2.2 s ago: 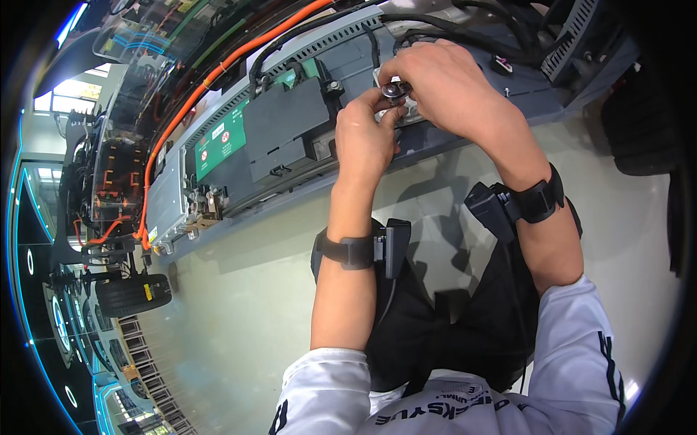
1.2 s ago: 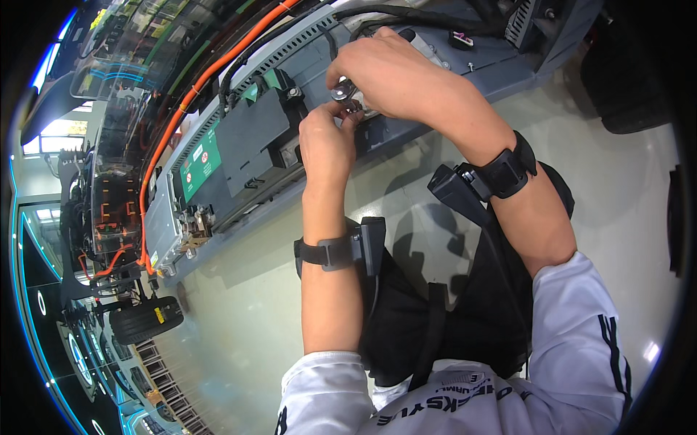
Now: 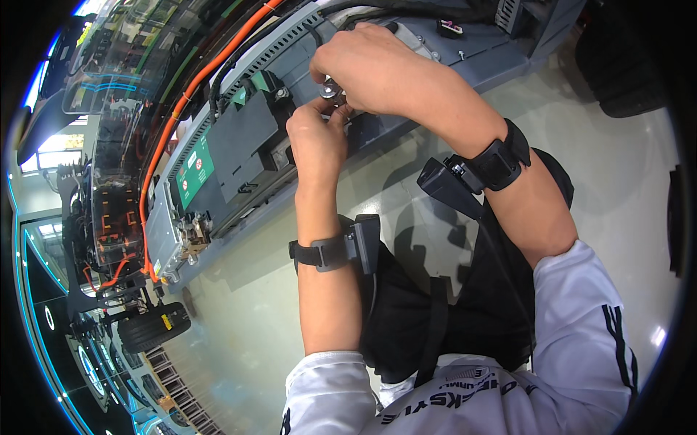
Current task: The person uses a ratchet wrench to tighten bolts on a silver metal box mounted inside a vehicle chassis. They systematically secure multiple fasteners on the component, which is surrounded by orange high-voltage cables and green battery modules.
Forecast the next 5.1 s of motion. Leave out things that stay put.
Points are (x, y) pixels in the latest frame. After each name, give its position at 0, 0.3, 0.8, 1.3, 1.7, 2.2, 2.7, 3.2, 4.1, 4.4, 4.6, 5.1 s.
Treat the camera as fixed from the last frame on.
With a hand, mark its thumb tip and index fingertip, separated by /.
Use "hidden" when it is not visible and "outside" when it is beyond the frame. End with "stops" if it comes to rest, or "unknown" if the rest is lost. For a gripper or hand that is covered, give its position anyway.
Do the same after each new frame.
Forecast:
chrome ratchet wrench: (329, 90) (322, 96) (326, 97) (330, 86) (328, 91) (326, 71) (356, 20) outside (396, 15) (317, 31) (319, 36) (326, 38)
left hand: (349, 108)/(337, 110) (343, 108)/(332, 110) (345, 108)/(335, 112) (351, 102)/(341, 110) (344, 105)/(338, 113) (348, 119)/(336, 114) (347, 107)/(337, 110) (438, 65)/(433, 61) (414, 96)/(402, 78) (405, 111)/(396, 87) (418, 131)/(409, 105) (393, 166)/(391, 146)
right hand: (343, 86)/(329, 74) (347, 92)/(341, 79) (341, 93)/(333, 83) (346, 84)/(340, 74) (339, 83)/(337, 76) (350, 78)/(347, 68) (365, 32)/(373, 15) outside (394, 21)/(396, 10) (316, 40)/(316, 21) (317, 47)/(320, 29) (319, 48)/(338, 34)

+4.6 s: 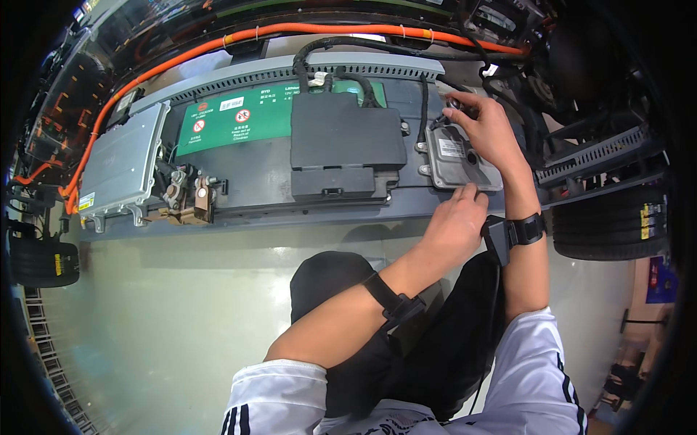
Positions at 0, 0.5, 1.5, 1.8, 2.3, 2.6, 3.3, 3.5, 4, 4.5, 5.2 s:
chrome ratchet wrench: (452, 104) (451, 109) (441, 107) (435, 108) (439, 104) (441, 104) (441, 107) (445, 105) (444, 105) (447, 105) (435, 105)
left hand: (473, 224)/(479, 203) (448, 241)/(453, 225) (463, 189)/(465, 178) (440, 128)/(432, 94) (434, 123)/(425, 106) (434, 116)/(427, 119) (435, 118)/(432, 115) (439, 118)/(436, 111) (433, 117)/(432, 111) (439, 116)/(435, 112) (435, 114)/(427, 95)
right hand: (447, 113)/(452, 98) (445, 113)/(456, 111) (443, 114)/(436, 101) (442, 112)/(429, 97) (444, 111)/(433, 90) (445, 114)/(451, 97) (460, 114)/(448, 93) (467, 110)/(451, 91) (462, 116)/(450, 93) (460, 108)/(453, 96) (457, 114)/(446, 97)

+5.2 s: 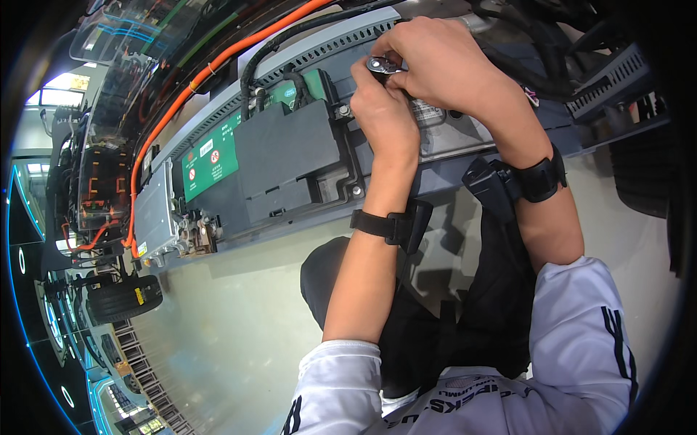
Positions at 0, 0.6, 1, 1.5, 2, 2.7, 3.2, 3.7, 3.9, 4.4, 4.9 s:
left hand: (390, 74)/(372, 57) (391, 71)/(383, 63) (387, 76)/(382, 75) (386, 78)/(381, 71) (391, 79)/(384, 74) stops

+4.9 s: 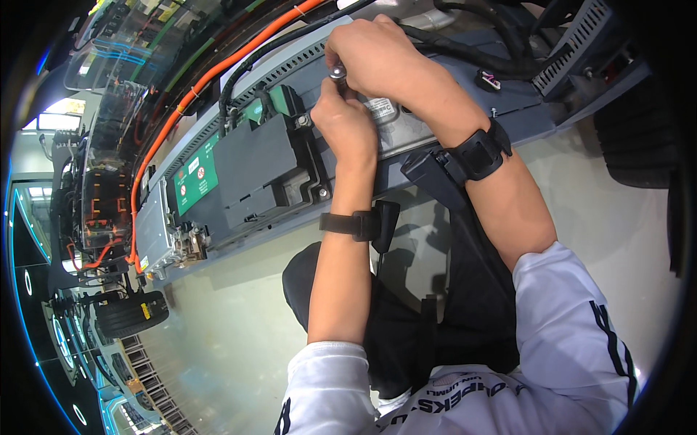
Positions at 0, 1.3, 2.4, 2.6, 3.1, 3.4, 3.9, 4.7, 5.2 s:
chrome ratchet wrench: (339, 73) outside (443, 15) (436, 27) (436, 40) (431, 35) (445, 30) (443, 38) (430, 35)
left hand: (344, 88)/(342, 82) (379, 73)/(380, 57) (484, 87)/(488, 77) (412, 61)/(408, 58) (413, 60)/(403, 47) (432, 37)/(418, 33) (445, 29)/(440, 35) (450, 37)/(443, 37) (444, 38)/(436, 33)
right hand: (348, 75)/(338, 57) outside (453, 28)/(455, 21) (447, 42)/(452, 38) (454, 45)/(455, 44) (446, 43)/(436, 33) (475, 25)/(480, 23) (483, 49)/(475, 43) (450, 46)/(456, 45)

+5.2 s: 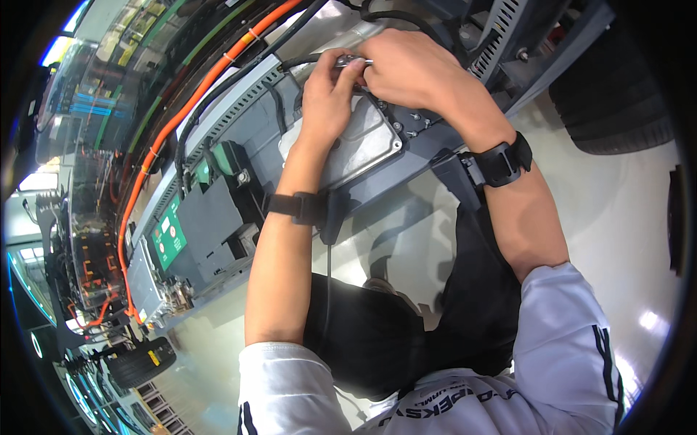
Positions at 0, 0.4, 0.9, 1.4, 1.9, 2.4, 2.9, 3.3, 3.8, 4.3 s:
chrome ratchet wrench: (347, 61) (358, 65) (360, 54) (359, 61) (342, 61) (341, 63) (349, 60) (343, 64) (345, 58) (344, 57)
left hand: (361, 61)/(355, 56) (368, 74)/(357, 65) (364, 71)/(356, 69) (366, 77)/(355, 70) (354, 72)/(339, 54) (352, 72)/(338, 58) (355, 76)/(342, 61) (355, 78)/(349, 50) (358, 74)/(348, 49) (352, 71)/(341, 54)
right hand: (367, 69)/(376, 64) (363, 44)/(367, 40) (362, 64)/(364, 54) (363, 56)/(362, 49) (364, 66)/(366, 53) (362, 71)/(365, 55) (369, 67)/(376, 61) (361, 51)/(367, 47) stops

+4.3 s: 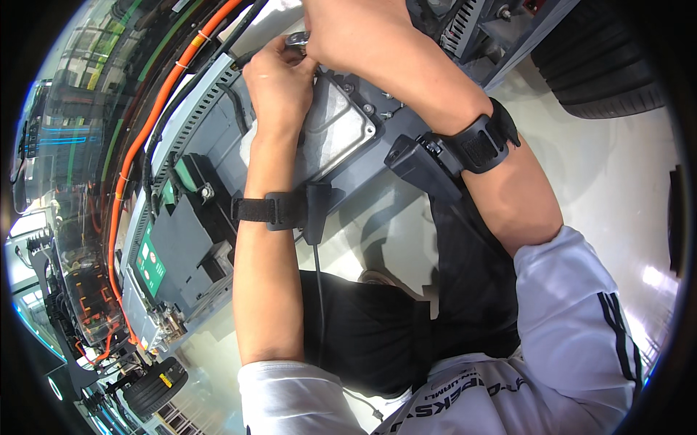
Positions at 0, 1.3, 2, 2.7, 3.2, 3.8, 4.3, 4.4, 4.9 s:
left hand: (309, 55)/(295, 38) (318, 56)/(304, 22) (318, 58)/(307, 38) (317, 62)/(305, 51) (310, 56)/(293, 44) (321, 57)/(296, 54) (318, 62)/(300, 44) stops

